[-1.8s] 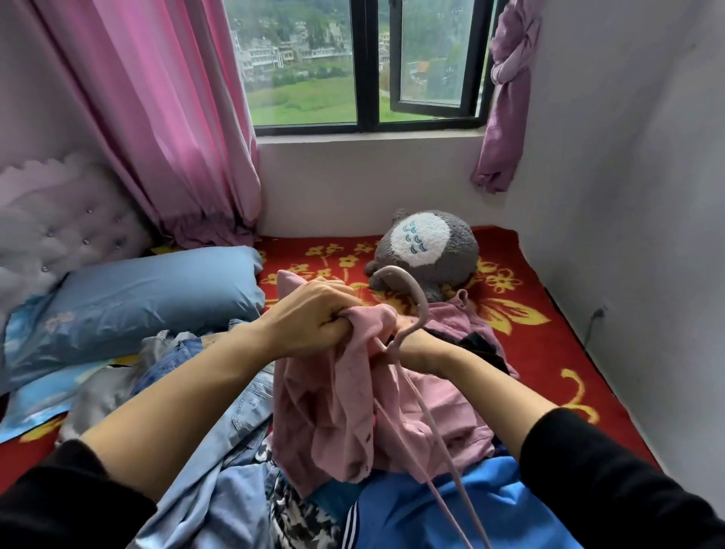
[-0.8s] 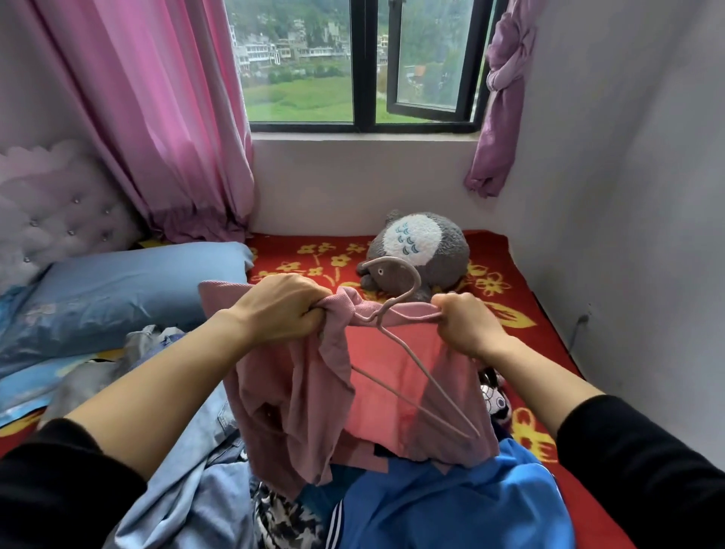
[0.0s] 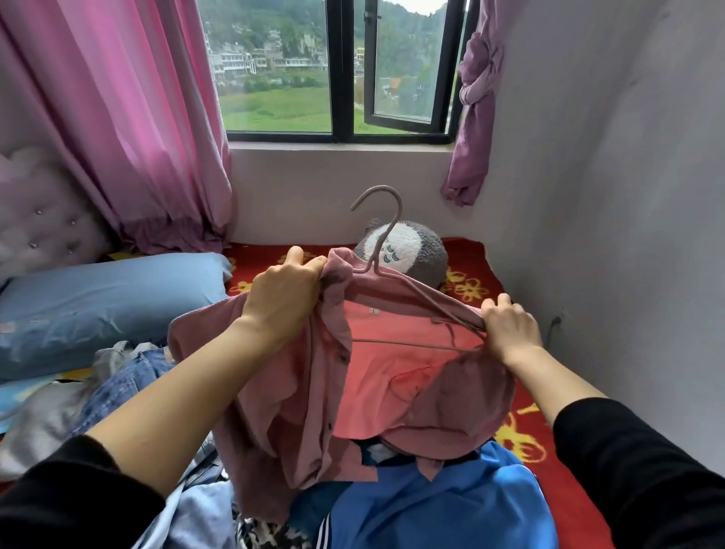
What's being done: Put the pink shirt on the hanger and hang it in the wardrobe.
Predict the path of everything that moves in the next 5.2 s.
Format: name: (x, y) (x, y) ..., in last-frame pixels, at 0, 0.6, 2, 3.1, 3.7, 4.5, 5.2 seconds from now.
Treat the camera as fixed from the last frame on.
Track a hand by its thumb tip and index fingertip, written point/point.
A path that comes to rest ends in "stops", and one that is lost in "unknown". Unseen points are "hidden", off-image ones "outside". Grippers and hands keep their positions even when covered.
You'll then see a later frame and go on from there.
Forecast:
pink button-up shirt: (334, 379) (330, 380) (56, 459) hidden hidden hidden hidden
pink hanger: (374, 272) (343, 259) outside hidden hidden hidden hidden
left hand: (316, 270)/(321, 257) (297, 267)/(303, 257) unknown
right hand: (495, 315)/(489, 307) (399, 309)/(385, 287) outside unknown

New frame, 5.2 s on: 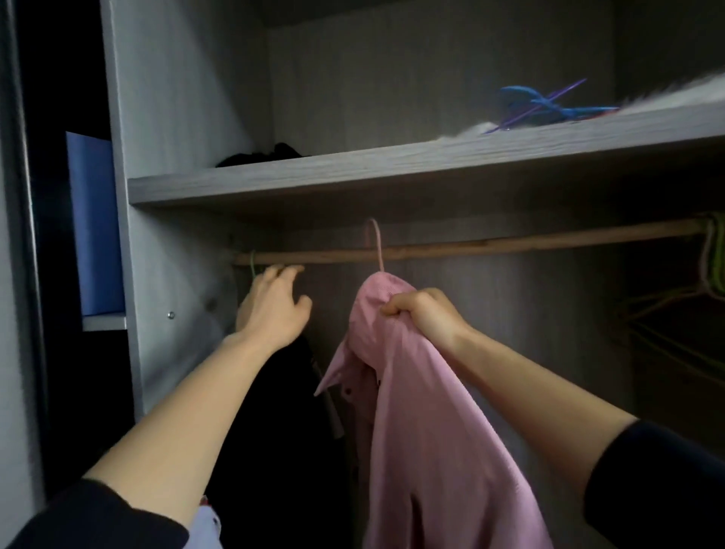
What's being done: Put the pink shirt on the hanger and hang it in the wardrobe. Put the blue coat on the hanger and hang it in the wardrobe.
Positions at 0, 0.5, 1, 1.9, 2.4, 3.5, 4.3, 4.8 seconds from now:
pink button-up shirt: (425, 430) (323, 397) (293, 415) (342, 355) hidden hidden hidden hidden
pink hanger: (381, 263) (321, 274) (291, 289) hidden hidden hidden hidden hidden
pink hanger: (707, 285) (707, 285) (707, 285) (707, 285) (699, 289) outside hidden hidden
left hand: (306, 292)/(298, 262) (273, 283)/(272, 244) (275, 264)/(272, 246) (548, 250)/(552, 229) (542, 260)/(542, 237) (689, 381)/(679, 342) unknown
right hand: (385, 309)/(385, 316) (313, 305)/(316, 298) (279, 317)/(286, 336) (628, 299)/(639, 278) (713, 295)/(705, 296) outside unknown

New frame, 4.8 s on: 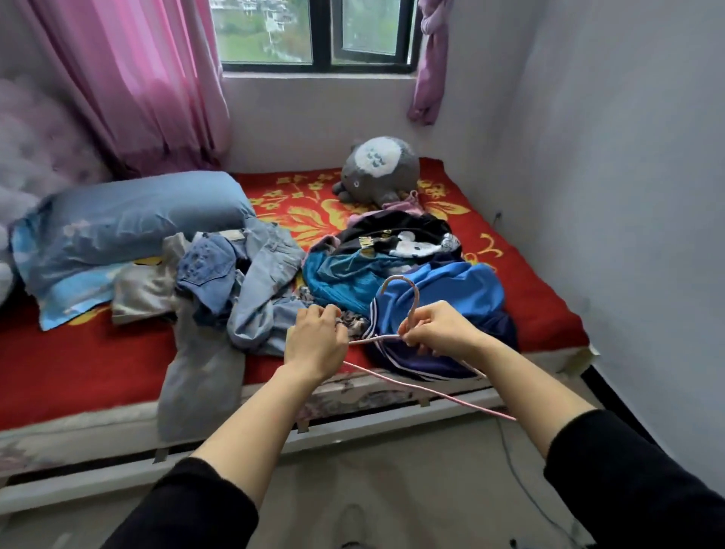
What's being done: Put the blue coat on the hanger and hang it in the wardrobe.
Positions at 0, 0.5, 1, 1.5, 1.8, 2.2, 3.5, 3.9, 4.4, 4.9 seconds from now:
pink hanger: (399, 337) (440, 268) (425, 278) (420, 287) (435, 257) (489, 188) (471, 123) (487, 145) (446, 158) (430, 162)
blue jacket with striped collar: (453, 300) (453, 300) (453, 300) (446, 293) (457, 277) (455, 239) (425, 193) (419, 211) (418, 212) (411, 223)
left hand: (340, 322)/(336, 315) (370, 291)/(366, 295) (371, 301)/(368, 306) (400, 279)/(397, 283) (425, 243)/(426, 249) (446, 170)/(442, 174) (401, 96)/(397, 108) (396, 113)/(392, 121) (425, 134)/(422, 140) (400, 163)/(397, 162)
right hand: (409, 339)/(403, 342) (446, 272)/(434, 272) (423, 287)/(422, 289) (399, 302)/(410, 305) (423, 261)/(427, 275) (473, 187)/(478, 184) (459, 125)/(466, 125) (483, 148)/(480, 150) (429, 164)/(437, 163) (433, 166)/(424, 162)

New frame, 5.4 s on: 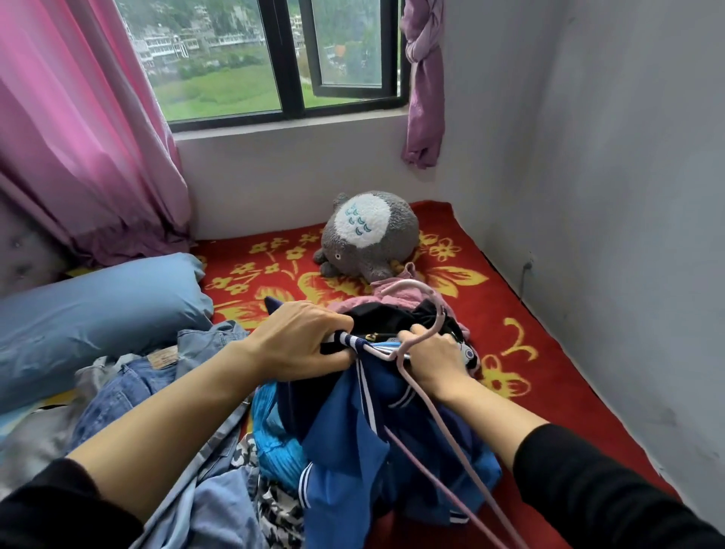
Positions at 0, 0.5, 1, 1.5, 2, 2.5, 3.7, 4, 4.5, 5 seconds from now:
pink hanger: (399, 357) (361, 303) (352, 279) (333, 172) (258, 4) outside hidden hidden hidden hidden
blue jacket with striped collar: (362, 447) (372, 423) (368, 408) (369, 349) (339, 330) (281, 457) hidden hidden hidden hidden
left hand: (353, 349)/(326, 343) (334, 315)/(300, 325) (327, 288)/(312, 302) (300, 213)/(294, 218) (211, 122)/(156, 86) outside unknown
right hand: (407, 347)/(398, 339) (512, 348)/(492, 342) (412, 360)/(398, 367) (410, 197)/(419, 192) (319, 24)/(380, 95) (133, 114)/(284, 176) unknown

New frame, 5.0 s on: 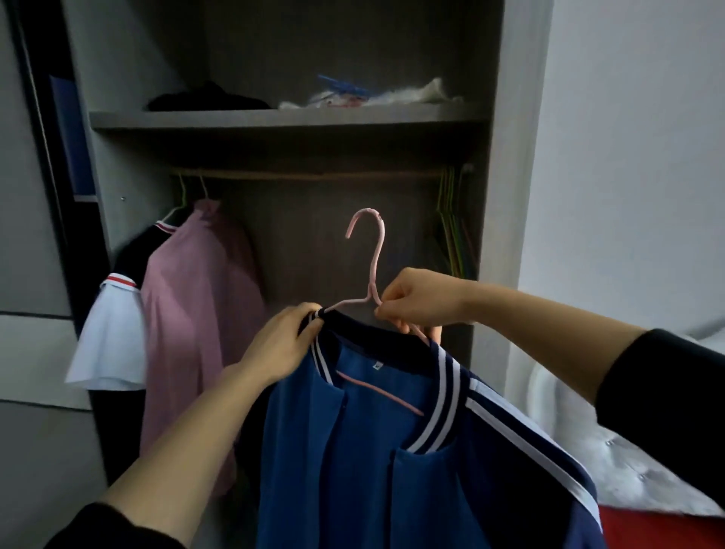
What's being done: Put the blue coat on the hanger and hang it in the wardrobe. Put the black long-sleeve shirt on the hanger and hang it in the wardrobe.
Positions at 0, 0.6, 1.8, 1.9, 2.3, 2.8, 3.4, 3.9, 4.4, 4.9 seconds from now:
pink hanger: (372, 297) (275, 220) (221, 199) (222, 200) (232, 198) (232, 198) hidden hidden hidden hidden
blue jacket with striped collar: (391, 453) (320, 320) (247, 283) (246, 287) (263, 248) (263, 248) (263, 248) (263, 248) hidden hidden
lime green hanger: (443, 215) (443, 215) (443, 215) (443, 215) (443, 215) (443, 215) (444, 210) (424, 214) (468, 307) outside
left hand: (320, 318)/(324, 314) (270, 227)/(271, 217) (222, 189)/(226, 164) (223, 187)/(226, 163) (280, 176)/(285, 154) (356, 185)/(359, 164) (355, 189)/(359, 170) (359, 190)/(358, 163) (414, 254)/(425, 235) outside
right hand: (375, 309)/(389, 330) (292, 230)/(299, 244) (237, 212)/(237, 221) (240, 209)/(242, 220) (305, 205)/(313, 206) (403, 212)/(412, 202) (426, 204)/(429, 206) (400, 204)/(396, 213) (428, 283)/(425, 295) outside

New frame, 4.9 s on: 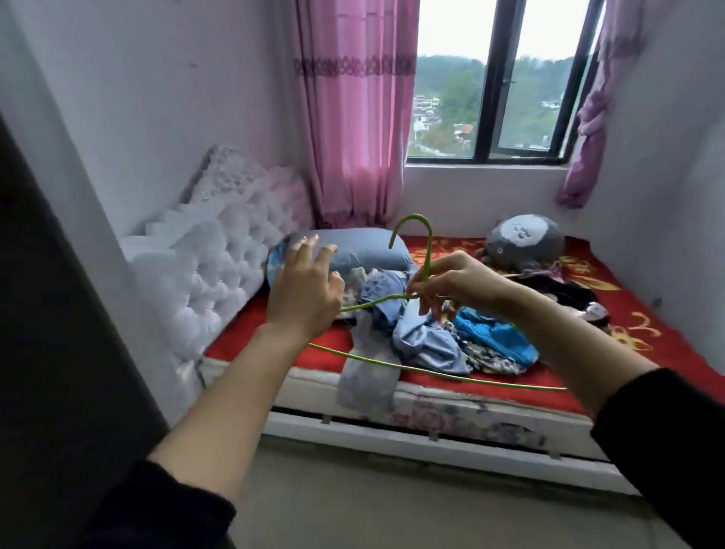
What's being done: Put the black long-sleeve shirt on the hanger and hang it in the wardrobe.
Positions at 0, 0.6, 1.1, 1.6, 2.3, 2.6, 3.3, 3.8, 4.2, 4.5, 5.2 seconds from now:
lime green hanger: (417, 294) (563, 317) (577, 289) (615, 286) (618, 326) (612, 311) (575, 303) (568, 307) (554, 314) (561, 314) (582, 271)
black printed long-sleeve shirt: (557, 297) (557, 297) (557, 297) (557, 297) (539, 290) (542, 280) (535, 283) (521, 307) (541, 300) (541, 311) (563, 270)
left hand: (333, 273)/(330, 246) (499, 304)/(491, 292) (526, 287)/(521, 282) (560, 288)/(553, 286) (569, 295)/(568, 300) (531, 270)/(534, 275) (544, 290)/(544, 298) (503, 304)/(497, 307) (565, 322)/(567, 325) (528, 318)/(514, 318) (570, 241)/(568, 245)
right hand: (416, 292)/(413, 297) (561, 327)/(556, 326) (577, 294)/(570, 291) (609, 281)/(603, 278) (617, 308)/(620, 319) (603, 290)/(603, 300) (567, 288)/(563, 289) (557, 294)/(553, 296) (541, 303)/(543, 305) (550, 304)/(549, 304) (563, 260)/(567, 269)

